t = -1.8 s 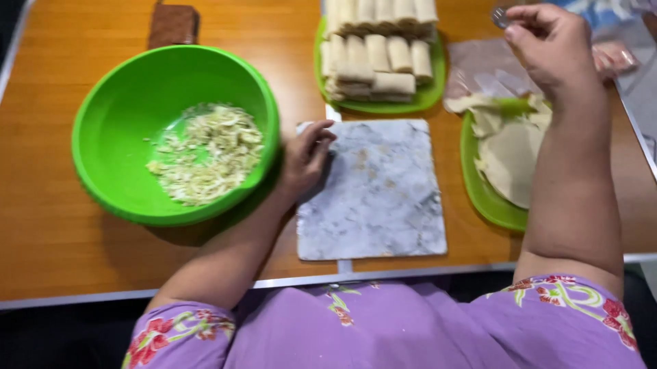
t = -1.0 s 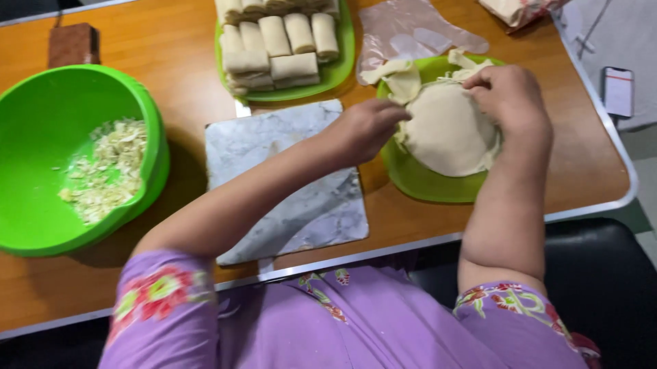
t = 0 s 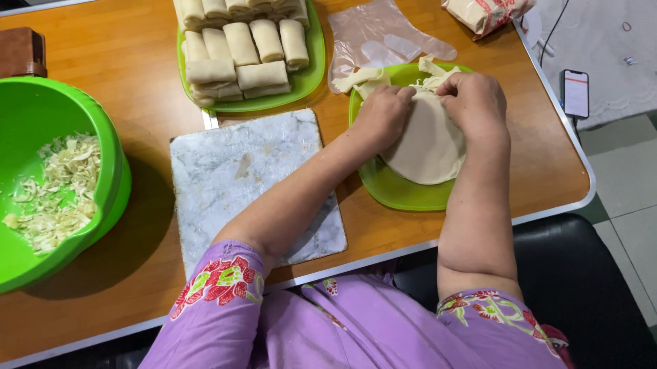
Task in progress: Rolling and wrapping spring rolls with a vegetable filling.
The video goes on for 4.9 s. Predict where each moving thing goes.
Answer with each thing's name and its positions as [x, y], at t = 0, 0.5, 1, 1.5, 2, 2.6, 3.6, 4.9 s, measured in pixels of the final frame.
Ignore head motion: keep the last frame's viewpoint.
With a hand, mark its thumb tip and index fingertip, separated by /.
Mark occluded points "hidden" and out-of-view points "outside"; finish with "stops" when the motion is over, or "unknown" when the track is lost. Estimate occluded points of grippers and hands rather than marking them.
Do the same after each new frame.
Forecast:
left hand: [408, 106]/[412, 95] [405, 105]/[411, 91] [404, 103]/[411, 90] [405, 104]/[411, 83] [405, 105]/[414, 87] [403, 104]/[410, 80] [402, 98]/[398, 86] [402, 108]/[407, 99]
right hand: [442, 101]/[441, 93] [446, 98]/[443, 90] [445, 98]/[444, 87] [444, 100]/[443, 87] [442, 98]/[439, 86] [419, 101]/[415, 82] [414, 103]/[405, 84] [418, 109]/[410, 89]

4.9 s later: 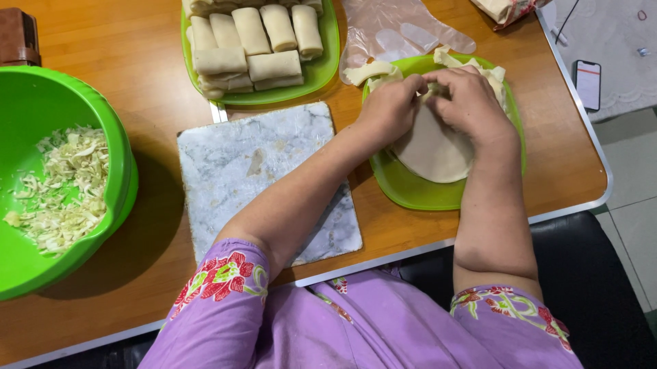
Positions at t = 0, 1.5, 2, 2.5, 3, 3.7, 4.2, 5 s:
round dough wrapper: [432, 144] [438, 141] [443, 138] [443, 131] [446, 130] [436, 109] [439, 122] [449, 138]
left hand: [417, 99]/[422, 90] [417, 112]/[418, 109] [420, 105]/[422, 102] [434, 120]/[435, 117] [434, 121]/[435, 115] [410, 91]/[409, 79] [412, 132]/[437, 111] [442, 127]/[442, 113]
right hand: [434, 101]/[426, 79] [447, 101]/[438, 88] [448, 103]/[442, 95] [466, 119]/[460, 110] [468, 130]/[472, 105] [399, 148]/[415, 141] [435, 130]/[438, 130] [447, 145]/[451, 144]

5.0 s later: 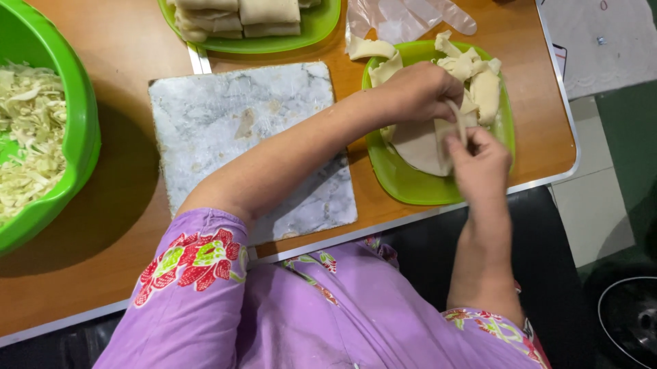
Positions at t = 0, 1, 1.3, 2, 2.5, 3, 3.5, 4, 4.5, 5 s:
round dough wrapper: [452, 133] [528, 91] [478, 87] [264, 152] [275, 137] [260, 142] [275, 151] stops
torn strip of dough: [371, 48] [371, 48] [371, 48] [371, 48] [371, 48] [371, 48] [371, 48] [371, 48] [418, 43] [447, 24]
square marble board: [251, 153] [251, 153] [251, 153] [270, 151] [281, 136] [262, 142] [272, 147] stops
left hand: [449, 121]/[451, 107] [525, 63]/[531, 49] [482, 49]/[488, 28] [256, 99]/[250, 93] [257, 84]/[254, 80] [244, 92]/[243, 83] [223, 82]/[219, 66] [270, 130]/[265, 102] [260, 121]/[267, 98] [313, 111]/[314, 94]
right hand: [448, 139]/[451, 139] [557, 71]/[560, 63] [509, 70]/[509, 62] [287, 116]/[286, 99] [289, 103]/[290, 90] [284, 99]/[285, 96] [302, 92]/[299, 85] [419, 42]/[421, 17] [430, 41]/[430, 33] [451, 16]/[448, 14]

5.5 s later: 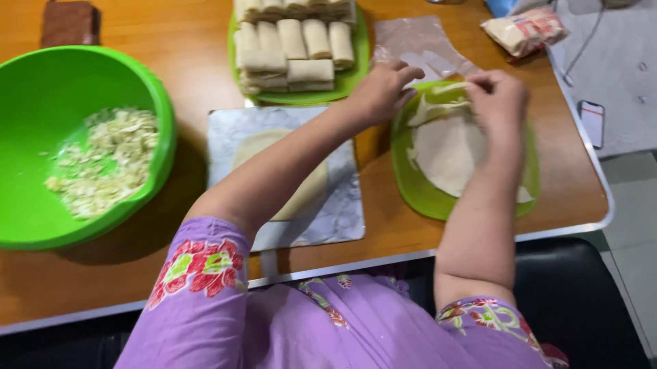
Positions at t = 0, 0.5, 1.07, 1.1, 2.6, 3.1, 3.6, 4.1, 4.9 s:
torn strip of dough: [450, 92] [434, 108] [421, 109] [418, 110] [433, 119] stops
clear plastic glove: [419, 47] [415, 46] [408, 59] stops
left hand: [415, 93]/[421, 76] [414, 79]/[402, 76] [419, 91]/[423, 61] [418, 95]/[424, 62] [269, 141]/[266, 126] [267, 138]/[265, 121] [294, 137]/[288, 129] [279, 133]/[279, 126] [287, 146]/[283, 137]
right hand: [468, 83]/[470, 79] [439, 111]/[451, 87] [427, 110]/[424, 102] [426, 108]/[422, 101] [292, 151]/[292, 128] [297, 138]/[292, 122] [295, 134]/[292, 118] [301, 136]/[297, 124] [301, 147]/[304, 141]

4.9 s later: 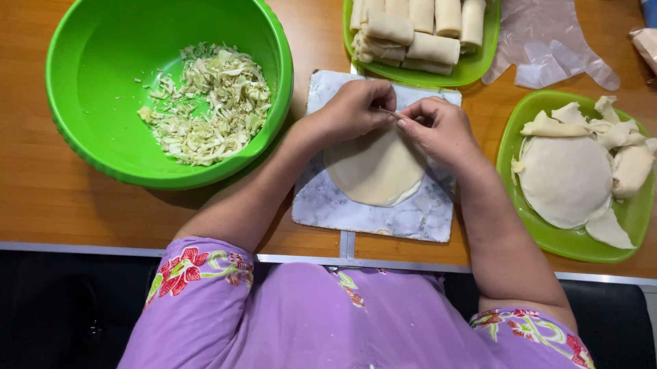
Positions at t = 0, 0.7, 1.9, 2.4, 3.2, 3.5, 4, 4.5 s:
round dough wrapper: [376, 160] [374, 158] [371, 137] [376, 132] [387, 161] stops
left hand: [390, 120]/[387, 109] [393, 109]/[394, 98] [407, 183]/[405, 175] [410, 176]/[405, 172] [422, 150]/[428, 141] [425, 145]/[434, 142] [418, 131]/[428, 131] [423, 132]/[434, 124]
right hand: [401, 123]/[405, 117] [406, 117]/[408, 107] [426, 156]/[421, 146] [427, 171]/[426, 160] [443, 161]/[439, 151] [437, 157]/[441, 150] [427, 152]/[432, 147] [422, 146]/[433, 139]

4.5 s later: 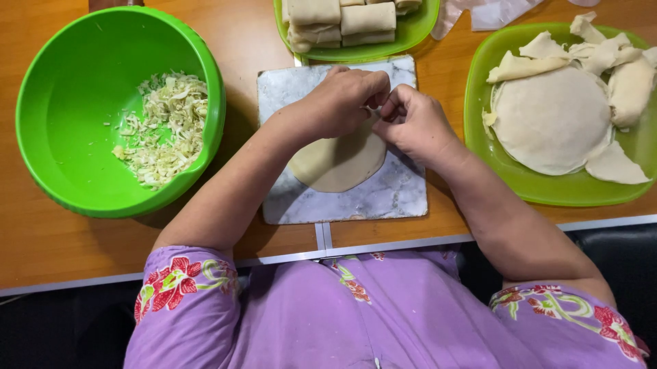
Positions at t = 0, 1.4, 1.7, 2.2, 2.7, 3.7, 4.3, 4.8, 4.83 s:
round dough wrapper: [337, 153] [329, 140] [333, 140] [342, 140] [341, 112] [334, 116] stops
left hand: [370, 112]/[376, 101] [266, 110]/[263, 85] [267, 107]/[266, 93] [303, 121]/[292, 108] [303, 119]/[297, 99] [316, 165]/[313, 144] [328, 161]/[326, 154] [328, 167]/[328, 159] [330, 170]/[329, 160]
right hand: [375, 126]/[386, 115] [271, 126]/[255, 118] [287, 127]/[276, 122] [287, 120]/[282, 106] [292, 172]/[300, 151] [361, 139]/[352, 128] [353, 151]/[352, 142] [343, 164]/[349, 159] [342, 166]/[347, 160]

